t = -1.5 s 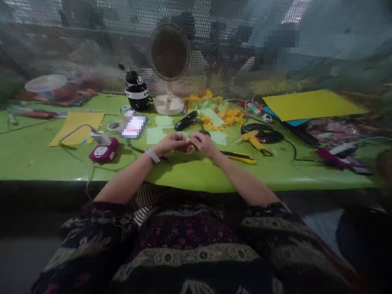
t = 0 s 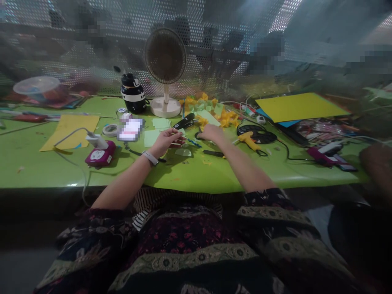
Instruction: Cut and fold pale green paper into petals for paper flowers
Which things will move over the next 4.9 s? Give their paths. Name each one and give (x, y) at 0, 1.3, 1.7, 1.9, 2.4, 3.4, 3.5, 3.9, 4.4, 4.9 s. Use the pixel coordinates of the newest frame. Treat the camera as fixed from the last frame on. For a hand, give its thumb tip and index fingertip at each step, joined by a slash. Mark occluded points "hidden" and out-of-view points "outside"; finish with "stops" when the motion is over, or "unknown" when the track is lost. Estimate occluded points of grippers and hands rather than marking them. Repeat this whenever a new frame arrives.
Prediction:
dark-handled scissors: (199, 135) (201, 137) (193, 140) stops
right hand: (198, 136)/(204, 135) (191, 139)/(199, 139) (185, 145)/(195, 146) (185, 145)/(193, 146) stops

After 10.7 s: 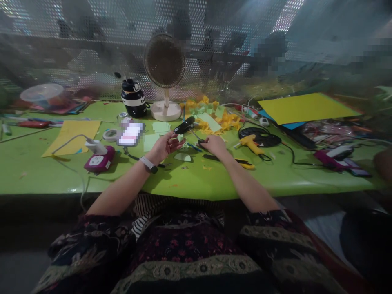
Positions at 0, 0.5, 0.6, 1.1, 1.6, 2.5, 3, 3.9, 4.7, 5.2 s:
dark-handled scissors: (201, 142) (193, 137) stops
small pale green paper petal: (180, 138) (183, 140) (184, 140) (187, 144) (188, 143) (189, 147) stops
folded pale green paper: (183, 157) (183, 157) (183, 157) (183, 157) (183, 157) (184, 157) (186, 158) (183, 146) (186, 147) (186, 148)
left hand: (175, 133)/(176, 136) (180, 142)/(180, 137) (181, 143)/(180, 139) (188, 146)/(184, 143) (190, 145)/(181, 139) (178, 159)/(175, 153) (180, 157)/(178, 153) (184, 137)/(182, 147) (187, 145)/(186, 146) (188, 144)/(187, 148)
right hand: (199, 144)/(204, 146) (197, 137)/(198, 136) (192, 139)/(193, 140) (186, 144)/(192, 142) (188, 146)/(192, 138) (186, 145)/(193, 146) (186, 149)/(192, 150) (190, 147)/(195, 148) stops

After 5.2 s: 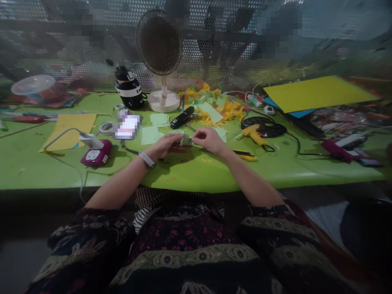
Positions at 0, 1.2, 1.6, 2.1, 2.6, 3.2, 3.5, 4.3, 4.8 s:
black stapler: (182, 118) (182, 118) (182, 118) (182, 118) (182, 118) (182, 118) (182, 118) (184, 117) (184, 109)
small pale green paper petal: (190, 140) (189, 139) (189, 141) (188, 141) (188, 141) (189, 141) (189, 141) (192, 140) (197, 133)
folded pale green paper: (185, 140) (187, 140) (187, 142) (188, 142) (188, 142) (188, 142) (188, 142) (192, 140) (197, 133)
left hand: (187, 136)/(186, 140) (188, 142)/(186, 138) (187, 144)/(184, 141) (187, 144)/(182, 143) (187, 143)/(182, 144) (186, 142)/(182, 141) (186, 142)/(182, 141) (181, 122)/(176, 114) (181, 113)/(176, 112)
right hand: (190, 140)/(194, 140) (186, 135)/(196, 142) (185, 139)/(195, 143) (186, 140)/(195, 144) (186, 140)/(195, 144) (189, 141)/(192, 141) (190, 142)/(192, 140) (193, 143)/(197, 140) (199, 136)/(203, 134)

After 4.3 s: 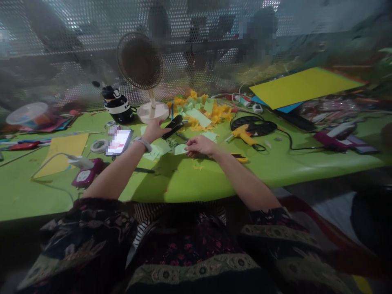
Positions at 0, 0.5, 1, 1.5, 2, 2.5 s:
black stapler: (173, 127) (171, 119) (162, 150) (165, 162) (165, 164) (163, 166)
small pale green paper petal: (182, 149) (185, 141) (181, 155) (180, 163) (179, 165) hidden
folded pale green paper: (181, 149) (184, 142) (180, 156) (179, 164) stops
left hand: (171, 131)/(165, 124) (169, 123)/(164, 123) (160, 155)/(157, 152) (162, 166)/(161, 162) (161, 169)/(160, 165) (174, 145)/(169, 151)
right hand: (183, 151)/(186, 148) (187, 144)/(191, 141) (183, 156)/(181, 147) (182, 164)/(180, 153) stops

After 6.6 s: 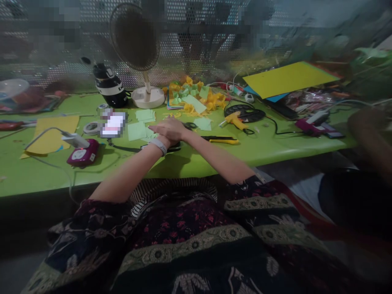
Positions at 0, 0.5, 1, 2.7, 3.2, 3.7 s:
black stapler: (171, 147) (171, 147) (170, 146) hidden (171, 109) (171, 109)
small pale green paper petal: hidden hidden hidden (188, 117) (179, 125) (177, 127)
folded pale green paper: hidden hidden hidden (187, 117) (177, 125) (176, 127)

